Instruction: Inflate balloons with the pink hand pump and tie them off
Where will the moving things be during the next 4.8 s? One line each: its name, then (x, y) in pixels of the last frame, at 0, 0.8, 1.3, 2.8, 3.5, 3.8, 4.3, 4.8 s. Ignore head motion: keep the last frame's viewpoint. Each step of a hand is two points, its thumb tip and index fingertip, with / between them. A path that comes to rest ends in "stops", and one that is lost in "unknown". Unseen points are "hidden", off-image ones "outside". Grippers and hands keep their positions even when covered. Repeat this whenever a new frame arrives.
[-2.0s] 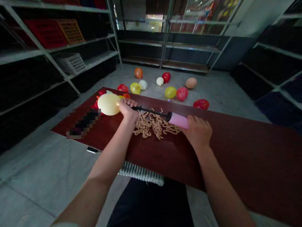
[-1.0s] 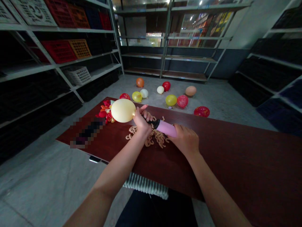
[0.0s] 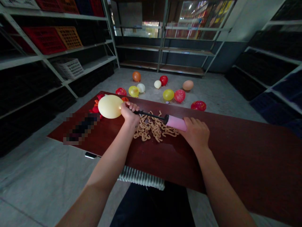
pale yellow balloon: (110, 107) (124, 106) (116, 105) (121, 106) (105, 107) (106, 106) (116, 107) (116, 103)
pink hand pump: (170, 121) (160, 123) (161, 120) (160, 122) (168, 119) (172, 118) (170, 120) (160, 119)
left hand: (128, 102)/(128, 105) (140, 103)/(141, 112) (135, 101)/(136, 109) (139, 103)/(143, 109) (126, 100)/(126, 104) (125, 100)/(126, 103) (132, 102)/(135, 107) (134, 100)/(137, 106)
right hand: (180, 126)/(184, 121) (167, 130)/(171, 122) (168, 127)/(174, 121) (167, 130)/(171, 121) (179, 123)/(184, 117) (184, 122)/(188, 116) (179, 122)/(184, 116) (170, 124)/(173, 120)

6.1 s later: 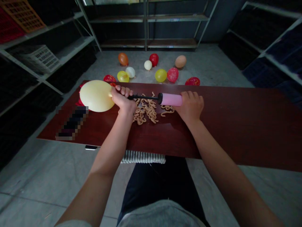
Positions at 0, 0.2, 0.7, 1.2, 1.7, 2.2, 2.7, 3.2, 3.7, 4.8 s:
pale yellow balloon: (97, 96) (97, 92) (99, 88) (89, 92) (90, 96) (97, 91) (99, 87) (81, 87) (83, 94) (93, 86)
pink hand pump: (165, 99) (157, 102) (152, 100) (165, 98) (172, 97) (160, 101) (155, 102) (160, 100) (176, 97) (154, 101)
left hand: (115, 85)/(118, 91) (120, 83)/(124, 91) (122, 82)/(128, 90) (112, 81)/(119, 89) (113, 84)/(114, 92) (119, 84)/(121, 92) (127, 81)/(130, 93) (111, 78)/(118, 91) (110, 81)/(113, 91) (123, 81)/(129, 93)
right hand: (175, 102)/(181, 97) (169, 104)/(171, 99) (166, 104)/(168, 99) (175, 100)/(181, 94) (182, 100)/(186, 93) (170, 105)/(174, 100) (166, 108)/(168, 100) (170, 103)/(174, 97) (186, 97)/(192, 91) (165, 107)/(169, 99)

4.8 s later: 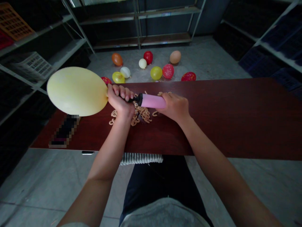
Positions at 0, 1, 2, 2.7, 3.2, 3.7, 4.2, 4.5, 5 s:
pale yellow balloon: (78, 91) (69, 98) (72, 89) (60, 97) (67, 96) (81, 90) (71, 92) (68, 96) (67, 97)
pink hand pump: (146, 101) (163, 97) (146, 101) (162, 95) (155, 98) (146, 102) (150, 100) (157, 98) (162, 96)
left hand: (111, 83)/(117, 95) (97, 80)/(105, 95) (107, 79)/(116, 97) (93, 80)/(105, 95) (99, 84)/(107, 95) (112, 83)/(118, 96) (108, 83)/(115, 95) (101, 82)/(110, 95) (99, 80)/(106, 96)
right hand: (158, 105)/(161, 97) (174, 97)/(179, 91) (159, 103)/(162, 97) (174, 96)/(178, 89) (164, 100)/(170, 96) (159, 106)/(160, 97) (161, 100)/(165, 97) (167, 99)/(173, 93) (171, 97)/(175, 91)

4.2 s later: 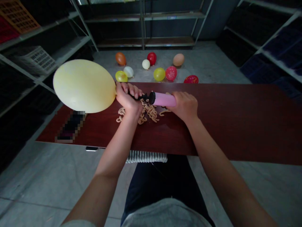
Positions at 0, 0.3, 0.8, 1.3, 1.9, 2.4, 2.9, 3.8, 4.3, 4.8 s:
pale yellow balloon: (84, 86) (81, 90) (81, 91) (94, 83) (83, 83) (78, 87) (78, 87) (79, 83) (76, 86) (81, 84)
pink hand pump: (158, 99) (165, 98) (170, 96) (156, 100) (158, 98) (170, 95) (161, 99) (157, 98) (167, 96) (160, 100)
left hand: (119, 80)/(126, 92) (113, 79)/(121, 92) (111, 76)/(117, 92) (123, 80)/(128, 94) (118, 79)/(125, 91) (111, 79)/(118, 91) (112, 80)/(118, 91) (117, 79)/(125, 93) (112, 79)/(120, 92) (117, 79)/(124, 93)
right hand: (168, 100)/(172, 98) (174, 100)/(180, 94) (178, 98)/(182, 92) (168, 105)/(169, 98) (169, 100)/(172, 97) (179, 98)/(183, 93) (169, 103)/(174, 98) (168, 100)/(171, 97) (176, 98)/(179, 92) (168, 103)/(172, 98)

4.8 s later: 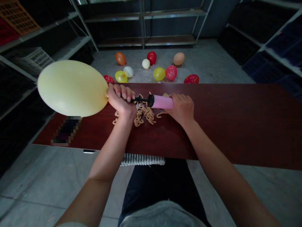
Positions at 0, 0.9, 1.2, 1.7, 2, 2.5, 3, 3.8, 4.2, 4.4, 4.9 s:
pale yellow balloon: (73, 88) (83, 97) (48, 91) outside (48, 52) (90, 83) (7, 67) hidden (85, 12) (81, 55) (9, 91)
pink hand pump: (157, 102) (152, 103) (154, 105) (160, 112) (164, 107) (162, 106) (159, 110) (169, 102) (169, 100) (165, 103) (155, 112)
left hand: (112, 82)/(118, 96) (105, 79)/(124, 96) (87, 73)/(105, 94) (61, 52)/(74, 79) (111, 55)/(123, 80) (130, 78)/(136, 92) (98, 71)/(108, 89) (111, 14)/(126, 51) (150, 52)/(155, 71) (137, 66)/(143, 87) (94, 84)/(96, 101)
right hand: (166, 104)/(169, 99) (163, 106)/(164, 98) (163, 110)/(165, 100) (163, 116)/(167, 106) (165, 114)/(171, 106) (164, 113)/(170, 101) (161, 115)/(165, 102) (163, 111)/(170, 99) (165, 109)/(172, 98) (163, 112)/(170, 99) (161, 116)/(165, 105)

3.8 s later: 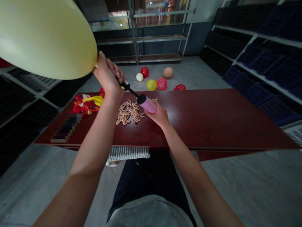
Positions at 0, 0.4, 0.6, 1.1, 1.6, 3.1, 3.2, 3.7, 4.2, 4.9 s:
pale yellow balloon: (45, 37) (86, 52) (82, 73) (35, 95) outside (63, 101) (64, 101) (61, 112) (63, 114) (57, 113)
pink hand pump: (146, 103) (148, 102) (145, 104) (137, 111) (136, 109) (149, 122) (155, 123) (157, 117) (134, 116) (147, 120)
left hand: (100, 53)/(109, 70) (127, 70)/(132, 82) (119, 78)/(124, 91) (90, 91)/(90, 101) (60, 64)/(62, 78) (101, 96)/(100, 105) (102, 97)/(100, 106) (98, 101)/(100, 111) (102, 103)/(101, 113) (96, 102)/(93, 111)
right hand: (145, 111)/(151, 102) (147, 110)/(153, 101) (146, 112)/(151, 103) (145, 116)/(148, 107) (144, 116)/(146, 108) (161, 128)/(161, 118) (165, 129)/(166, 118) (168, 120)/(170, 110) (146, 119)/(147, 108) (158, 125)/(160, 113)

